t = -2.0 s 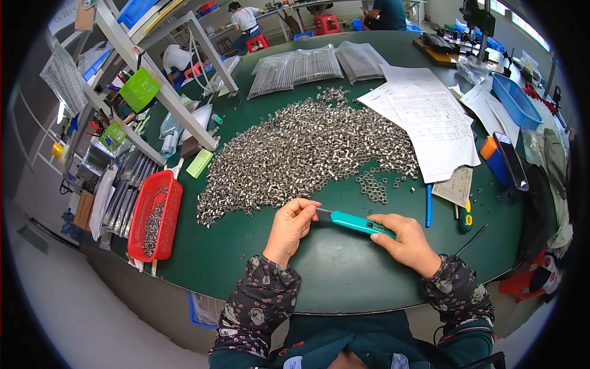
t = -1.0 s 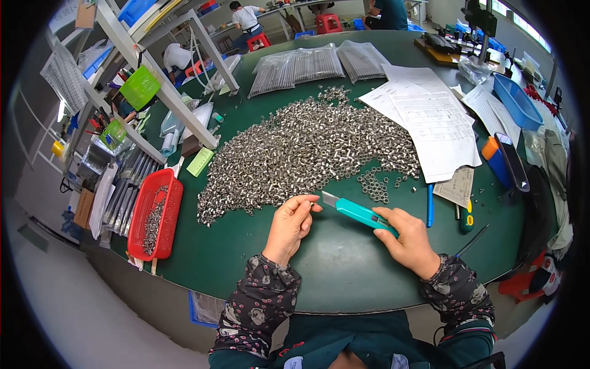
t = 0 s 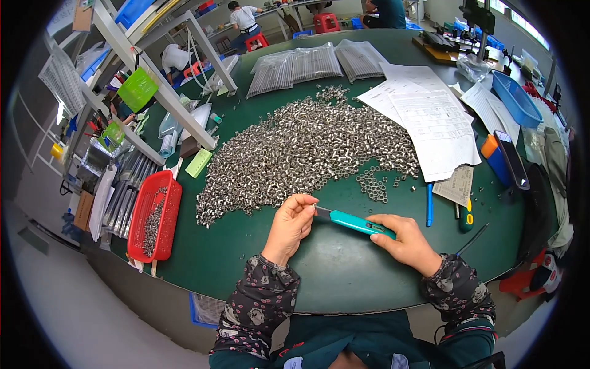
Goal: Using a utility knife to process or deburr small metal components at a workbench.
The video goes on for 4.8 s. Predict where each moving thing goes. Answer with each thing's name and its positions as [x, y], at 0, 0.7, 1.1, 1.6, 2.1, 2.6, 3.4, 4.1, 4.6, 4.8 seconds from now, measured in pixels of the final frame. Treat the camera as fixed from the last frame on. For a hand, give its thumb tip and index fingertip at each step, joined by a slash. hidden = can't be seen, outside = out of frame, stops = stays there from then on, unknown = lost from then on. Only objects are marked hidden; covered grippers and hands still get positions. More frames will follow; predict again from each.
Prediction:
teal utility knife: [358, 223] [361, 216] [392, 176] [390, 177] [360, 213] [356, 223] stops
small metal ring: [314, 206] [313, 206] [338, 208] hidden hidden hidden hidden hidden hidden hidden
left hand: [311, 206]/[314, 199] [311, 206]/[315, 201] [352, 212]/[350, 211] [378, 201]/[382, 195] [303, 203]/[308, 195] [306, 206]/[311, 199] [308, 206]/[314, 207] [307, 204]/[313, 210] stops
right hand: [374, 239]/[371, 221] [378, 232]/[377, 213] [402, 202]/[404, 182] [400, 203]/[403, 181] [376, 229]/[376, 208] [372, 238]/[369, 221] stops

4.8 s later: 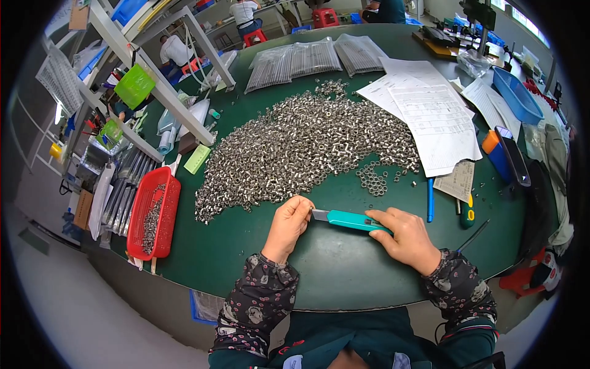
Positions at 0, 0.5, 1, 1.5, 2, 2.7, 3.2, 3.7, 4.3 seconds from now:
teal utility knife: [355, 220] [354, 222] [354, 225] [353, 219] [357, 219] [356, 217] [365, 206] [359, 216] [359, 217]
small metal ring: [312, 209] [310, 212] [310, 220] [311, 215] [309, 202] [310, 204] [304, 198] [304, 199] [311, 200]
left hand: [307, 200]/[313, 208] [306, 199]/[309, 214] [311, 207]/[301, 225] [307, 203]/[311, 217] [304, 203]/[306, 197] [305, 203]/[308, 199] [298, 198]/[302, 195] [299, 198]/[305, 196] [307, 202]/[312, 195]
right hand: [374, 233]/[371, 215] [374, 234]/[371, 215] [379, 235]/[373, 213] [385, 228]/[376, 209] [374, 234]/[372, 214] [376, 232]/[375, 210] [388, 220]/[385, 200] [379, 231]/[378, 210] [377, 233]/[375, 211]

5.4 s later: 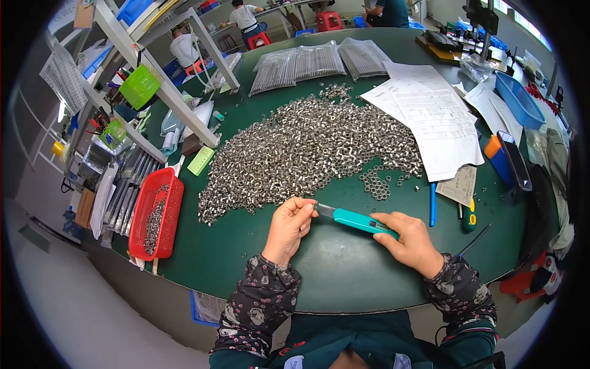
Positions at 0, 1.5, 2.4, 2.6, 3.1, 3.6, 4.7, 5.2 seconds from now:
teal utility knife: [360, 221] [358, 223] [363, 212] [364, 212] [360, 221] [363, 211] [382, 190] [407, 163]
small metal ring: [314, 207] [315, 207] [310, 204] [310, 203] [315, 204] [315, 206] [312, 203] [365, 200]
left hand: [309, 205]/[313, 202] [311, 206]/[315, 205] [304, 201]/[311, 201] [304, 202]/[311, 199] [310, 205]/[311, 200] [311, 206]/[314, 202] [307, 203]/[313, 200] [372, 205]/[368, 203]
right hand: [378, 235]/[377, 215] [375, 240]/[374, 219] [382, 229]/[383, 207] [382, 231]/[382, 210] [377, 236]/[375, 217] [380, 231]/[380, 210] [395, 213]/[399, 191] [415, 191]/[417, 173]

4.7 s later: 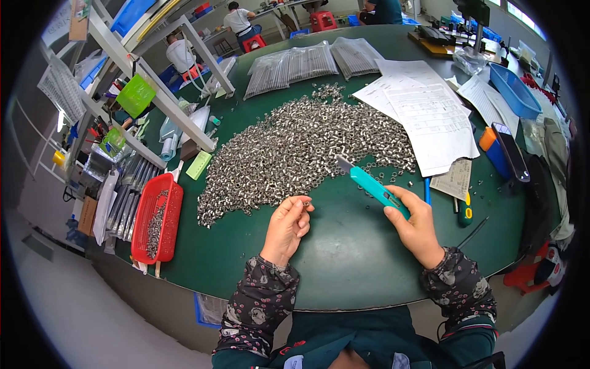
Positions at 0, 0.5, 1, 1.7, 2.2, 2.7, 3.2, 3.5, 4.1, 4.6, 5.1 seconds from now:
teal utility knife: [373, 186] [397, 159] [389, 164] [352, 218] [351, 222] [350, 222] [351, 222] [351, 221] [350, 222] [352, 219] [350, 223]
small metal ring: [305, 203] [357, 197] hidden hidden hidden hidden hidden hidden hidden hidden hidden
left hand: [300, 202]/[306, 200] [365, 202]/[361, 200] [371, 193]/[366, 191] [296, 200]/[303, 198] [302, 204]/[308, 203] [303, 204]/[310, 205] [303, 203]/[310, 208] [303, 203]/[309, 210] [302, 203]/[308, 211] [298, 200]/[306, 214] [300, 201]/[305, 204]
right hand: [387, 209]/[390, 187] [406, 186]/[408, 168] [398, 189]/[401, 171] [368, 232]/[365, 214] stops

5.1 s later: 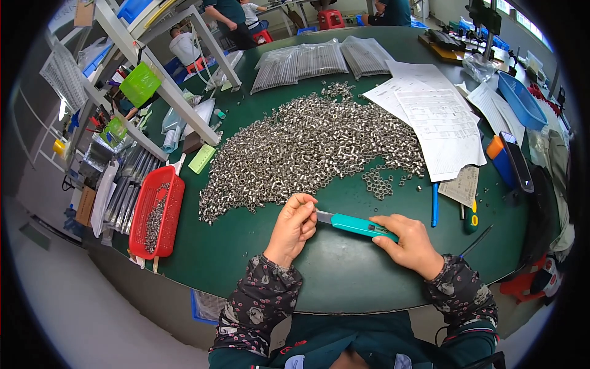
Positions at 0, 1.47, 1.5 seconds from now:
left hand: [308, 201]/[314, 204] [311, 202]/[310, 217] [311, 202]/[310, 218]

